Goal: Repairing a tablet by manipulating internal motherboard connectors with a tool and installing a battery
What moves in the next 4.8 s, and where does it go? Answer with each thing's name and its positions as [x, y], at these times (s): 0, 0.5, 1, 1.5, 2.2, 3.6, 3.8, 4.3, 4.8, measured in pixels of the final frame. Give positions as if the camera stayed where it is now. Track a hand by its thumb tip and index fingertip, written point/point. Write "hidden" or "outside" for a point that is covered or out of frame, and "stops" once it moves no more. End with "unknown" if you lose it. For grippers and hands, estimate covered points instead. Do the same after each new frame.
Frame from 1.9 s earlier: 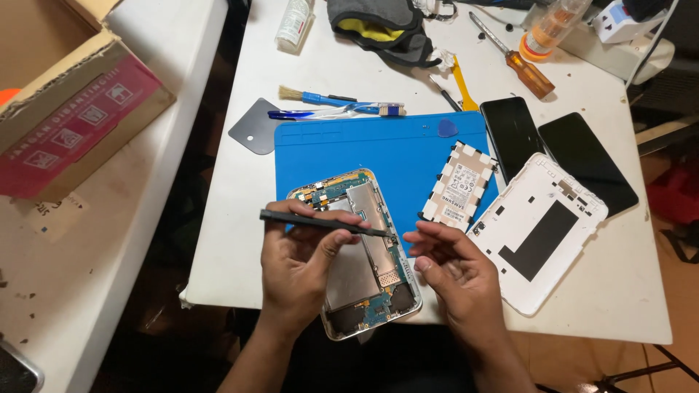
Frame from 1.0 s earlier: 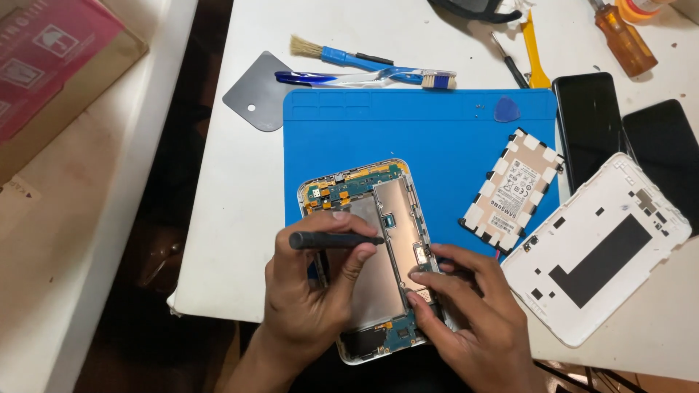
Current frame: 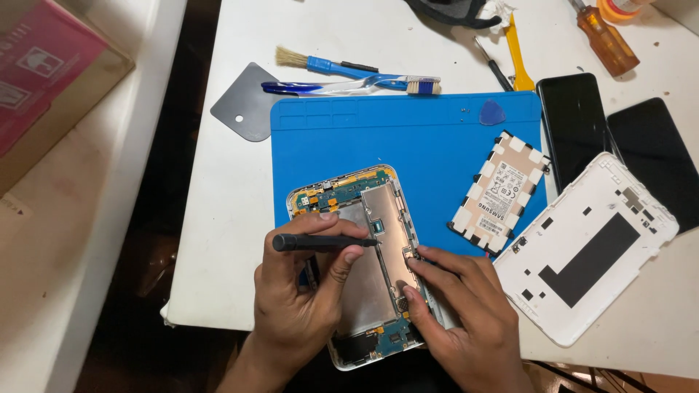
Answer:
black precision screwdriver: [322, 242] [388, 234] [392, 233] [397, 234] [405, 241] [391, 236] [384, 238] [385, 233] [380, 237]
opened tablet with exposed motherboard: [358, 266] [371, 272] [374, 274] [372, 275] [373, 275] [367, 283] stops
left hand: [355, 254]/[330, 224] [410, 254]/[403, 215] [413, 254]/[406, 215] [413, 252]/[410, 212] [417, 256]/[424, 219] [418, 261]/[404, 212] [417, 265]/[401, 219] [417, 264]/[400, 210] [413, 265]/[399, 217]
right hand: [408, 291]/[411, 259] [419, 287]/[421, 259] [418, 292]/[421, 260] [416, 292]/[421, 261] [414, 293]/[420, 262] [418, 280]/[432, 256] [417, 278]/[424, 259] [424, 273]/[425, 264] [421, 273]/[423, 259]

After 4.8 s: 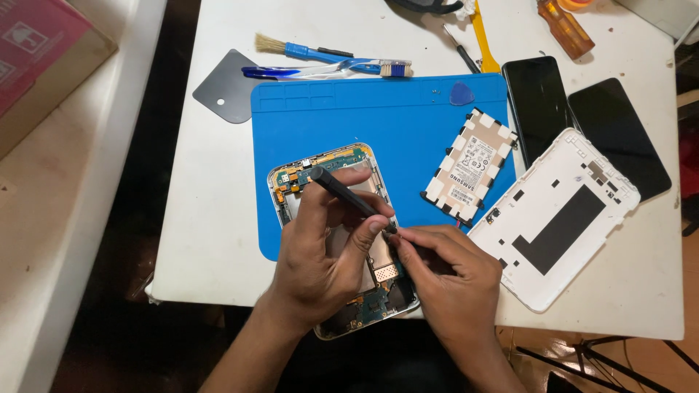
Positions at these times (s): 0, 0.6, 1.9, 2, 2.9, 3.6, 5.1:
black precision screwdriver: [349, 198] [365, 203] [362, 204] [362, 205] [359, 198] [368, 200] [325, 183]
left hand: [382, 223]/[366, 177] [379, 227]/[384, 174] [389, 231]/[371, 198] [392, 231]/[371, 198] [380, 217]/[368, 186] [383, 221]/[375, 180] [360, 198]/[329, 177]
right hand: [395, 240]/[396, 226] [398, 241]/[395, 230] [398, 241]/[400, 228] [399, 239]/[400, 227] [395, 240]/[407, 217] [394, 241]/[401, 218] [392, 242]/[400, 219]

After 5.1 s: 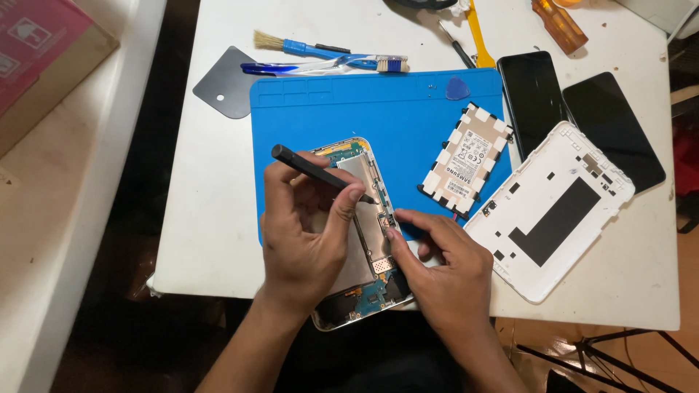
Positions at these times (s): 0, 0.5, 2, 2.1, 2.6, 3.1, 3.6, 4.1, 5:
black precision screwdriver: [322, 175] [345, 188] [351, 153] [355, 157] [366, 166] [368, 169] [367, 161] [380, 161] [384, 155]
left hand: [356, 190]/[326, 168] [378, 209]/[350, 179] [371, 174]/[358, 128] [372, 179]/[360, 134] [377, 185]/[369, 137] [377, 185]/[379, 132] [364, 180]/[379, 139] [376, 183]/[390, 155] [397, 197]/[383, 154]
right hand: [389, 234]/[397, 212] [395, 232]/[395, 218] [377, 240]/[384, 209] [377, 238]/[382, 211] [380, 240]/[384, 212] [424, 205]/[413, 193] [373, 142]/[355, 123] [390, 151]/[387, 124] [370, 170]/[382, 125]

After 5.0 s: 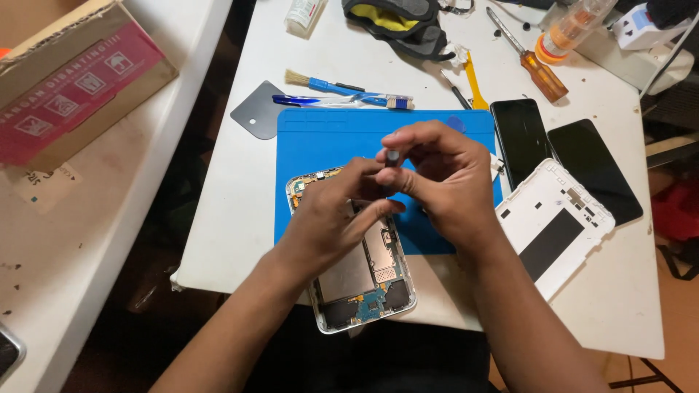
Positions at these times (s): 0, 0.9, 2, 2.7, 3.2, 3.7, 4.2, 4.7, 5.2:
black precision screwdriver: [390, 170] [383, 174] [390, 179] [369, 181] [382, 170] [391, 172] [397, 162] [405, 176] [406, 153]
left hand: [399, 208]/[389, 171] [382, 190]/[392, 181] [398, 200]/[393, 180] [367, 199]/[379, 202] [382, 185]/[393, 176] [396, 179]/[406, 175] [394, 180]/[408, 158] [402, 192]/[418, 177] [403, 165]/[414, 149]
right hand: [378, 180]/[389, 145] [393, 170]/[373, 149] [384, 182]/[392, 155] [363, 171]/[341, 140] [385, 159]/[379, 142] [381, 161]/[371, 134] [413, 141]/[400, 121] [396, 159]/[387, 138] [398, 156]/[419, 111]

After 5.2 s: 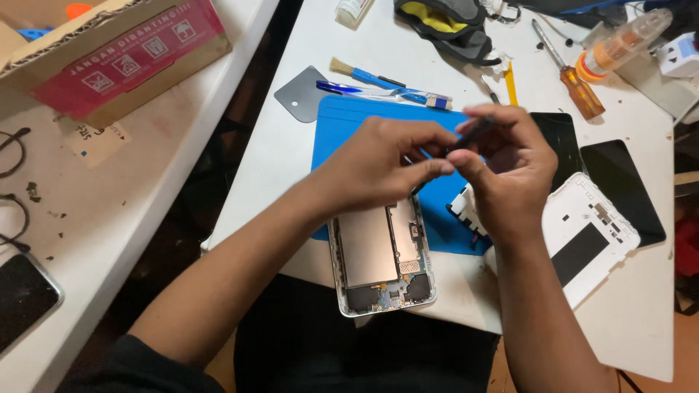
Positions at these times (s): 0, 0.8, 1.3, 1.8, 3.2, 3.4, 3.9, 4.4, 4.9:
black precision screwdriver: [454, 150] [363, 62] [346, 105] [351, 106] [338, 93] stops
opened tablet with exposed motherboard: [379, 235] [381, 236] [378, 217] [401, 212] [410, 203] stops
left hand: [450, 162]/[464, 147] [364, 82]/[364, 57] [373, 111]/[328, 144] [374, 132]/[386, 135] [371, 114]/[389, 118] [371, 109]/[387, 113] [374, 106]/[386, 113] [375, 106]/[390, 112] [380, 109]/[392, 115]
right hand: [448, 151]/[471, 111] [359, 321]/[359, 282] [356, 306]/[371, 276] [351, 295]/[366, 268] [409, 246]/[475, 189] [410, 247]/[475, 192] [415, 245]/[475, 195] [419, 233]/[469, 183] [401, 243]/[462, 179]

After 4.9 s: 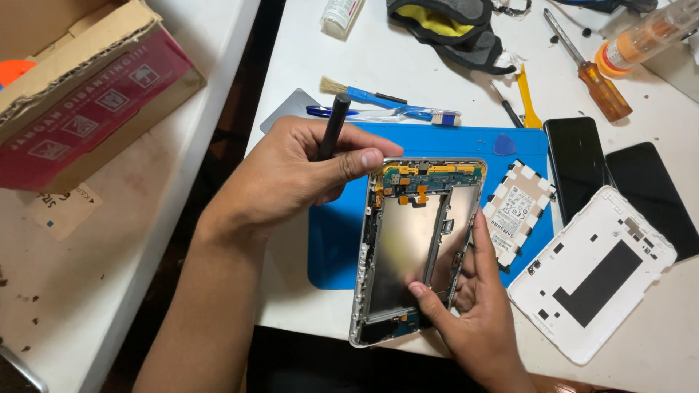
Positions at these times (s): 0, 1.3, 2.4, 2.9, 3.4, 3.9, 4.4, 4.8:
black precision screwdriver: [330, 136] [342, 134] [347, 139] [350, 145] [350, 144] [340, 138] [362, 162] [374, 160]
opened tablet with exposed motherboard: [418, 246] [411, 239] [408, 239] [409, 239] [407, 235] [392, 230] [397, 256] [403, 253]
left hand: [383, 155]/[397, 156] [383, 171]/[398, 141] [383, 176]/[391, 145] [386, 183]/[397, 149] [385, 180]/[394, 151] [363, 150]/[363, 151] [386, 171]/[382, 158] [399, 174]/[393, 154]
right hand: [415, 288]/[478, 208] [438, 271]/[473, 204] [446, 274]/[471, 206] [447, 273]/[471, 207] [442, 273]/[470, 205] [418, 277]/[440, 237] [489, 288]/[499, 270] [442, 327]/[447, 312]

